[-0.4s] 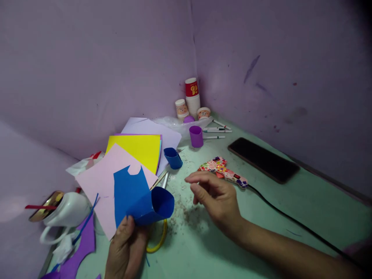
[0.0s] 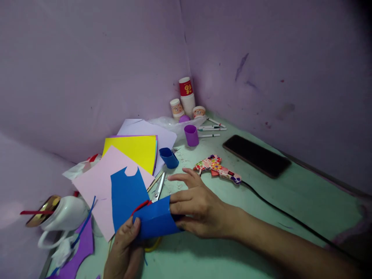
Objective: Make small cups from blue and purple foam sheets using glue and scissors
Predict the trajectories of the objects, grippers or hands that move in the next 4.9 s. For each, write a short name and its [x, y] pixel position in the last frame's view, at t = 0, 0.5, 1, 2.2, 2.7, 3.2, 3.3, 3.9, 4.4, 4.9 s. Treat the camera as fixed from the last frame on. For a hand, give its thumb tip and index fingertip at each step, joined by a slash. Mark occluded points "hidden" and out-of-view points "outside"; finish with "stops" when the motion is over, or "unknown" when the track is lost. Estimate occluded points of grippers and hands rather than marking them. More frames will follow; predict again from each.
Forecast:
large blue foam tube: [157, 218] [156, 218] [171, 223] [176, 237] [168, 225] [172, 220] [170, 222] [174, 226] [167, 226] [168, 241]
left hand: [140, 217]/[142, 214] [138, 216]/[144, 213] [156, 218]/[159, 209] [183, 243]/[180, 234] [172, 231]/[174, 218] [171, 229]/[176, 227] [167, 230]/[170, 229] [131, 222]/[160, 229] [160, 252]/[160, 221] [159, 243]/[160, 230]
right hand: [175, 218]/[171, 219] [182, 218]/[174, 220] [169, 276]/[153, 198] [162, 229]/[162, 218] [162, 237]/[159, 206] [162, 216]/[162, 208] [165, 205]/[166, 194] [181, 244]/[161, 219] [174, 240]/[165, 215] [163, 258]/[161, 218]

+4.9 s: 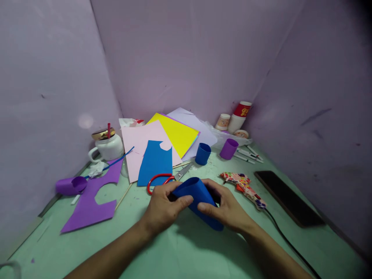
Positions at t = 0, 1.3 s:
large blue foam tube: [199, 201] [196, 164]
left hand: [195, 196]/[192, 191] [208, 171]/[193, 158]
right hand: [196, 206]/[192, 185] [244, 143]/[241, 139]

